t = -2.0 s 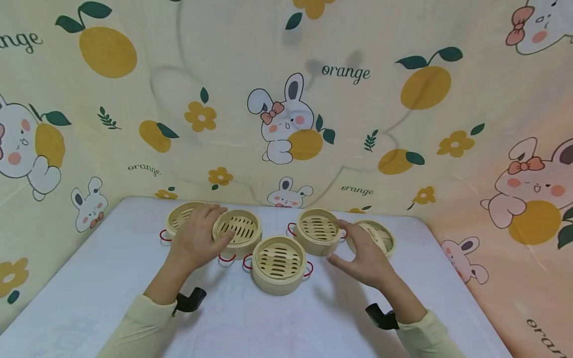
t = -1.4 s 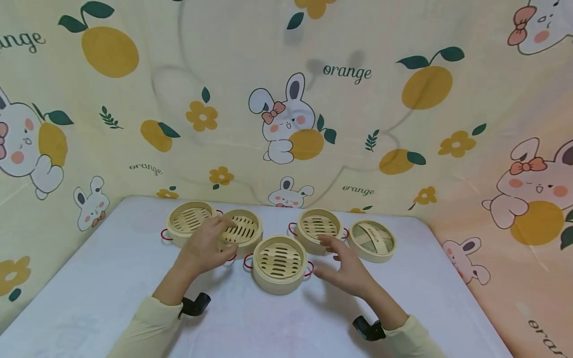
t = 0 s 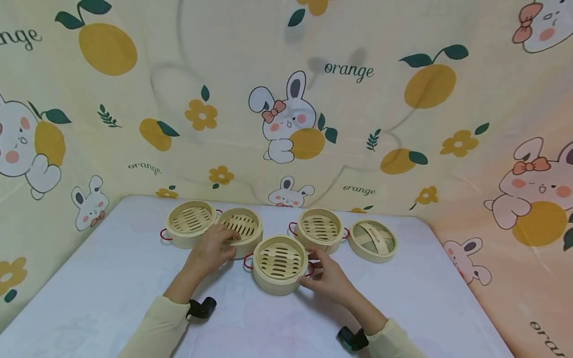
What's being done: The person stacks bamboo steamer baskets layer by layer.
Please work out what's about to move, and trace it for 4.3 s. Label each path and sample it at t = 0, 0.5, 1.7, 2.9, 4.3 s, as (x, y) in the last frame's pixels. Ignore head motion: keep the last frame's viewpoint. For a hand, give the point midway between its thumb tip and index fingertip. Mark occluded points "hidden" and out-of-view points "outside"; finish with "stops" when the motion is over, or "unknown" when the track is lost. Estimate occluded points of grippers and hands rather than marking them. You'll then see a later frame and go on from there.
bamboo steamer basket with red handles: (239, 230) (237, 224) (250, 231) (278, 246) (283, 251)
left hand: (241, 244) (239, 238) (250, 249) (276, 267) (282, 271)

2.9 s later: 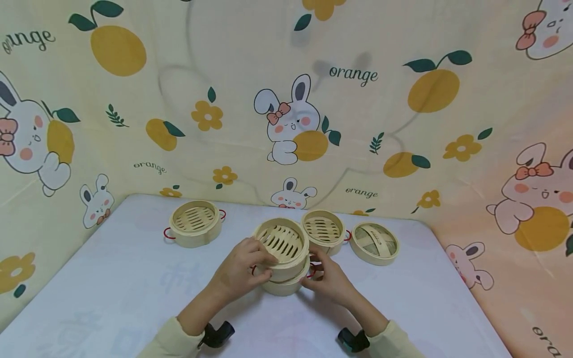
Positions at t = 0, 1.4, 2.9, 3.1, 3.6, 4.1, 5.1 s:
left hand: (279, 267) (285, 271) (241, 237) (231, 234) (220, 231) (214, 231) (210, 229)
right hand: (307, 264) (308, 264) (307, 251) stops

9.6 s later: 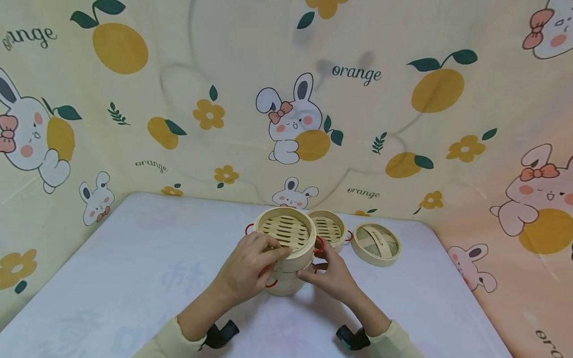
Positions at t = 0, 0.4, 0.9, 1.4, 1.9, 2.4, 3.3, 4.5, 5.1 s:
bamboo steamer basket with red handles: (326, 230) (326, 230) (326, 230) (326, 230) (326, 230) (324, 230) (324, 230) (334, 206) (327, 195)
left hand: (288, 255) (289, 255) (289, 255) (278, 248) (269, 237) (276, 237) stops
right hand: (308, 253) (308, 253) (307, 253) (313, 253) (327, 247) (327, 243) (322, 245) (340, 215) (337, 208)

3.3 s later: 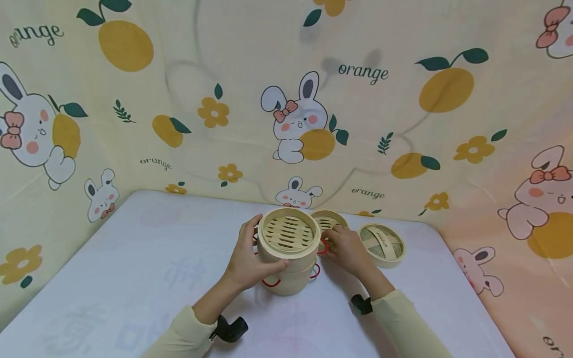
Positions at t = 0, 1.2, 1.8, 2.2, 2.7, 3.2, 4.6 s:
bamboo steamer basket with red handles: (328, 230) (339, 207) (332, 196) (313, 204) (296, 213) (292, 220) (290, 224)
right hand: (325, 246) (344, 216) (341, 208) (326, 218) (310, 229) (303, 234) (331, 229)

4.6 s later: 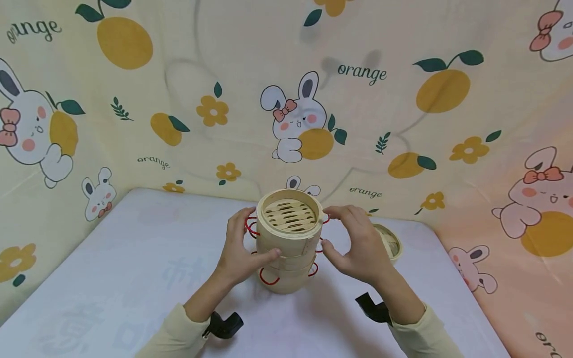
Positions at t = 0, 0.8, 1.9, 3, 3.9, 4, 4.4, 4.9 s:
woven bamboo steamer lid: (383, 243) (376, 244) (377, 243) (376, 243) (376, 232) (375, 229) (375, 214) (370, 203)
right hand: (330, 227) (368, 249) (374, 256) (373, 254) (378, 241) (378, 238) (379, 228) (373, 219)

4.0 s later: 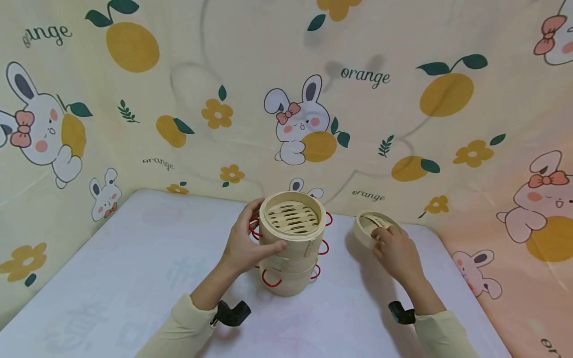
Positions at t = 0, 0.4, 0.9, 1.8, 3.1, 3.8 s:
woven bamboo steamer lid: (378, 232) (378, 217) (372, 206) (338, 190) (300, 206) (296, 207)
right hand: (381, 241) (382, 231) (376, 222) (349, 215) (315, 226) (309, 228)

